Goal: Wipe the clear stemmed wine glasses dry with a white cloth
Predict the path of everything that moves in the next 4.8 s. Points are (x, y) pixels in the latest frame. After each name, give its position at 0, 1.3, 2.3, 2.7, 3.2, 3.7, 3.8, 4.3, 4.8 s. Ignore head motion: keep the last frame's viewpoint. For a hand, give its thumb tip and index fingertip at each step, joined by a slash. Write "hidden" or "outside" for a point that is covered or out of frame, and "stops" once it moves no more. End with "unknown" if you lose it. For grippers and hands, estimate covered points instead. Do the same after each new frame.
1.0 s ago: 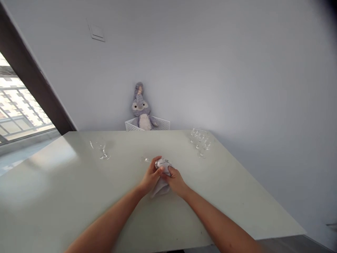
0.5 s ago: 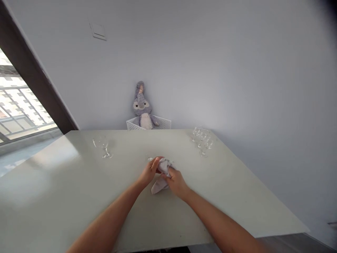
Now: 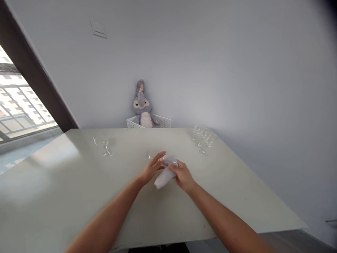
white cloth: (165, 174) (168, 156) (171, 164) (166, 175) (158, 169) (166, 165) (164, 166) (172, 154) (156, 191)
clear stemmed wine glass: (162, 160) (163, 159) (173, 154) (159, 159) (148, 153) (151, 153) (151, 152) (161, 158) (150, 153)
left hand: (163, 160)/(167, 154) (158, 165)/(157, 169) (167, 169)/(170, 159) (162, 158)/(161, 151) (153, 151)/(146, 146) (151, 152)/(144, 145) (153, 153)/(144, 144) (165, 164)/(159, 150) (157, 161)/(146, 149)
right hand: (170, 165)/(167, 165) (167, 169)/(163, 160) (170, 162)/(168, 159) (165, 167)/(163, 170) (161, 179)/(156, 173) (170, 163)/(166, 158) (169, 164)/(164, 163) (173, 163)/(169, 156) (170, 165)/(167, 160)

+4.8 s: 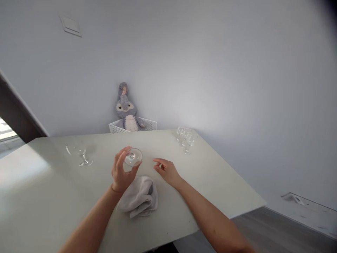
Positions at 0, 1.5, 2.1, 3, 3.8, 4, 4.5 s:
white cloth: (140, 197) (140, 197) (149, 182) (149, 168) (145, 180) (146, 179) (144, 182)
clear stemmed wine glass: (133, 158) (194, 152) stops
clear stemmed wine glass: (79, 155) (79, 155) (79, 154) (136, 161) (140, 164) (142, 165) (141, 166)
left hand: (141, 165)/(128, 154) (122, 156)/(119, 152) (66, 158)/(80, 155) (142, 164)/(138, 154) (141, 163)/(145, 158) (141, 161)/(146, 159) (143, 163)/(147, 160)
right hand: (154, 168)/(151, 163) (176, 171)/(175, 171) (149, 168)/(148, 168) (148, 172)/(146, 157) (145, 177)/(143, 171) (145, 174)/(144, 172) (147, 172)/(144, 170)

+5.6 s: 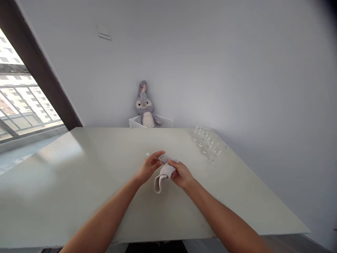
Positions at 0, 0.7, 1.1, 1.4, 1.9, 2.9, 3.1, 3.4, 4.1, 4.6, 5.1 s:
white cloth: (165, 174) (167, 174) (178, 156) (164, 155) (166, 162) (168, 161) (167, 161) (166, 166) (165, 164) (162, 177) (163, 164)
clear stemmed wine glass: (160, 158) (164, 160) (163, 154) (160, 156) (165, 154) (163, 151) (165, 152) (163, 152) (157, 159) (153, 158) (152, 158)
left hand: (162, 161)/(164, 153) (159, 163)/(161, 158) (154, 160)/(155, 157) (154, 160)/(152, 162) (158, 161)/(159, 157) (163, 163)/(165, 158) (162, 165)/(163, 156) (164, 164)/(163, 159) (158, 156)/(156, 155) (156, 158)/(155, 151) (154, 154)/(151, 153)
right hand: (168, 160)/(165, 160) (168, 165)/(166, 163) (181, 157)/(175, 152) (164, 169)/(160, 159) (177, 152)/(170, 153) (166, 161)/(164, 159) (166, 161)/(163, 161) (167, 160)/(164, 162) (169, 167)/(168, 166) (167, 171)/(165, 169) (167, 167)/(165, 161)

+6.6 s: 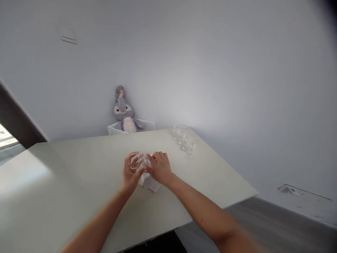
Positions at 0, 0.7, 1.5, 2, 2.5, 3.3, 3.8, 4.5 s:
white cloth: (150, 181) (157, 173) (167, 174) (174, 163) (162, 173) (149, 139) (51, 193) (148, 163)
clear stemmed wine glass: (137, 162) (200, 156) (197, 156) stops
left hand: (145, 167)/(135, 155) (155, 178)/(155, 169) (161, 186)/(167, 186) (146, 157)/(152, 155) (143, 210)/(149, 202) (110, 224)/(115, 223) unknown
right hand: (148, 164)/(150, 157) (195, 162)/(195, 163) (176, 172)/(173, 167) (177, 198)/(172, 180) (160, 184)/(158, 168) (140, 145)/(146, 140) (39, 218)/(47, 197) (144, 175)/(144, 164)

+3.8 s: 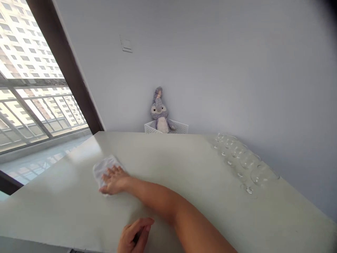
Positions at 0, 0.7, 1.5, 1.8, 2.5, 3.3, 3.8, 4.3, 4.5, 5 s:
white cloth: (107, 173) (184, 169) (197, 221) (185, 223) stops
clear stemmed wine glass: (246, 166) (246, 166) (246, 166) (246, 166) (246, 166) (174, 153) (141, 147) (140, 149) (139, 149) (139, 151)
clear stemmed wine glass: (257, 179) (257, 179) (257, 179) (257, 179) (249, 178) (167, 155) (140, 151) (141, 153) (139, 153) (138, 157)
right hand: (101, 192)/(105, 176) (182, 182)/(181, 170) (242, 218)/(231, 212) (280, 197)/(276, 185) (240, 182)/(241, 164) unknown

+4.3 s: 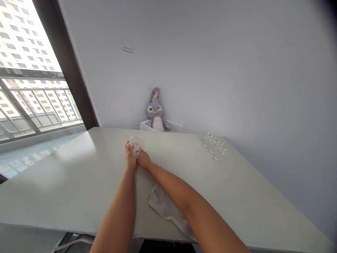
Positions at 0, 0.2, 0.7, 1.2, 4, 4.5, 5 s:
clear stemmed wine glass: (214, 145) (214, 145) (214, 145) (214, 145) hidden (148, 137) (142, 139)
left hand: (127, 146)/(128, 141) (114, 149)/(118, 144) (104, 153)/(103, 151) (143, 142)/(147, 142) (177, 166)/(181, 171) (179, 166)/(182, 173) (179, 165)/(182, 172)
right hand: (134, 158)/(133, 147) (133, 161)/(135, 147) (140, 165)/(145, 148) (243, 157)/(238, 157) unknown

